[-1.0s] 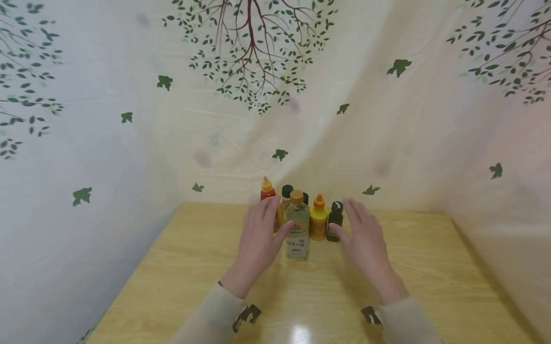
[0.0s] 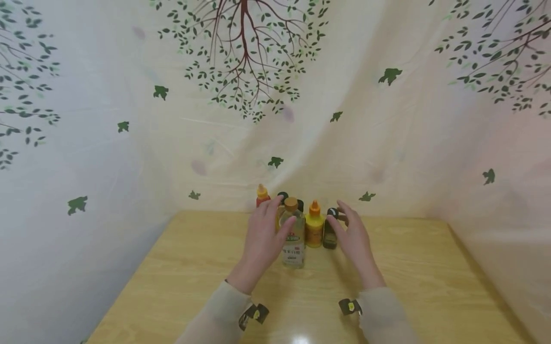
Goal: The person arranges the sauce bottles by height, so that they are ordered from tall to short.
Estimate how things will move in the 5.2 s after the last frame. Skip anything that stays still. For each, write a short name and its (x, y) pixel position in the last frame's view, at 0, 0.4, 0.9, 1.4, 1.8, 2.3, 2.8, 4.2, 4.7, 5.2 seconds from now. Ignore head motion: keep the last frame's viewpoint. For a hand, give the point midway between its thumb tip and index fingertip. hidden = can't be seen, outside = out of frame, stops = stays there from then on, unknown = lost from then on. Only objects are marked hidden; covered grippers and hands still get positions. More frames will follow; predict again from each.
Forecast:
clear vinegar bottle with tan cap: (293, 236) (293, 236) (293, 236) (293, 235) (287, 236) (267, 236) (237, 231) (207, 222) (208, 224) (211, 225)
left hand: (290, 207) (292, 205) (294, 204) (294, 204) (286, 206) (264, 204) (230, 200) (194, 193) stops

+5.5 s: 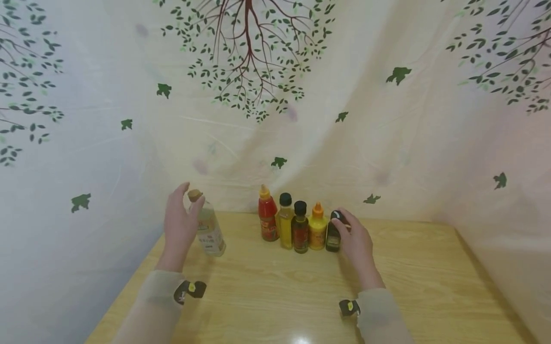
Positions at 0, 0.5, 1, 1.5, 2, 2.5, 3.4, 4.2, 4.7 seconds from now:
red sauce squeeze bottle: (268, 216) (268, 216) (268, 216) (268, 216) (268, 216) (268, 216) (267, 213) (269, 217) (254, 221)
left hand: (196, 189) (217, 181) (241, 183) (254, 186) (260, 189) (266, 190) (267, 190) (261, 192) (247, 198)

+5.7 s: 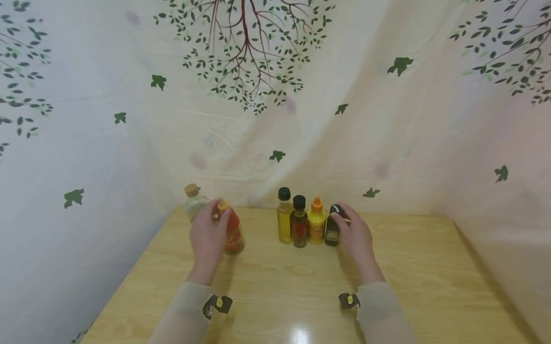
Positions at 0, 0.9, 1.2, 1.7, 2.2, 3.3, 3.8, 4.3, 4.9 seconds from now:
left hand: (226, 205) (223, 207) (221, 210) (223, 209) (221, 209) (264, 194) (283, 191) stops

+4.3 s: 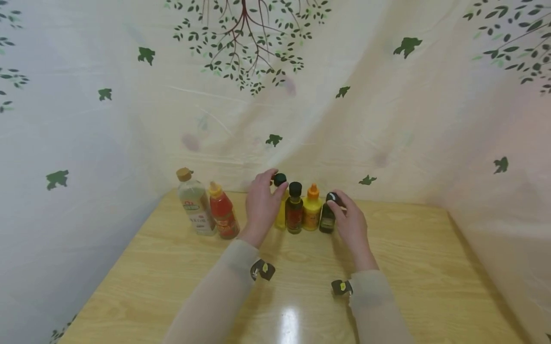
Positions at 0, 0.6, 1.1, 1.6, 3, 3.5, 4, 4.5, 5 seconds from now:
yellow oil bottle with dark green cap: (281, 205) (280, 204) (279, 205) (273, 205) (258, 219) (255, 219) stops
left hand: (283, 176) (281, 179) (280, 180) (273, 179) (256, 192) (252, 193) (255, 194) (255, 192) (250, 191)

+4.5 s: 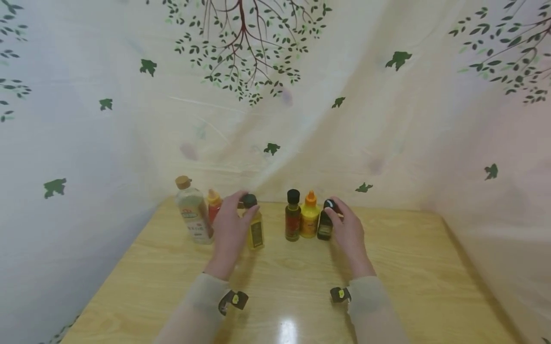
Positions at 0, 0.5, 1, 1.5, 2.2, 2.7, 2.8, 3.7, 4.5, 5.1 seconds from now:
yellow oil bottle with dark green cap: (254, 225) (250, 225) (244, 222) (242, 222) (242, 223) (241, 224) (240, 219) stops
left hand: (254, 199) (249, 198) (242, 196) (240, 197) (239, 197) (238, 198) (238, 197) (257, 189) (292, 190) (297, 192)

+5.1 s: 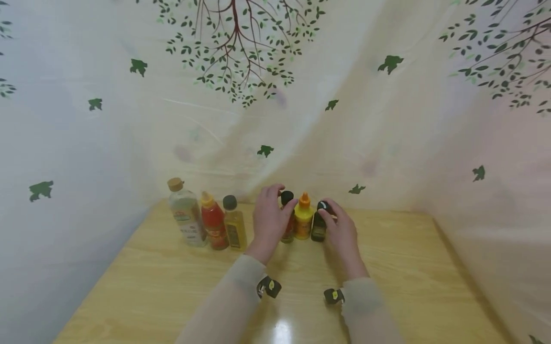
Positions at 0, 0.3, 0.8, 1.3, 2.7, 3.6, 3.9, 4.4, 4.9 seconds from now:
dark bottle with red label and black cap: (288, 220) (289, 220) (288, 220) (284, 221) (273, 222) (259, 229) stops
left hand: (291, 194) (291, 195) (290, 196) (286, 197) (272, 198) (257, 207) stops

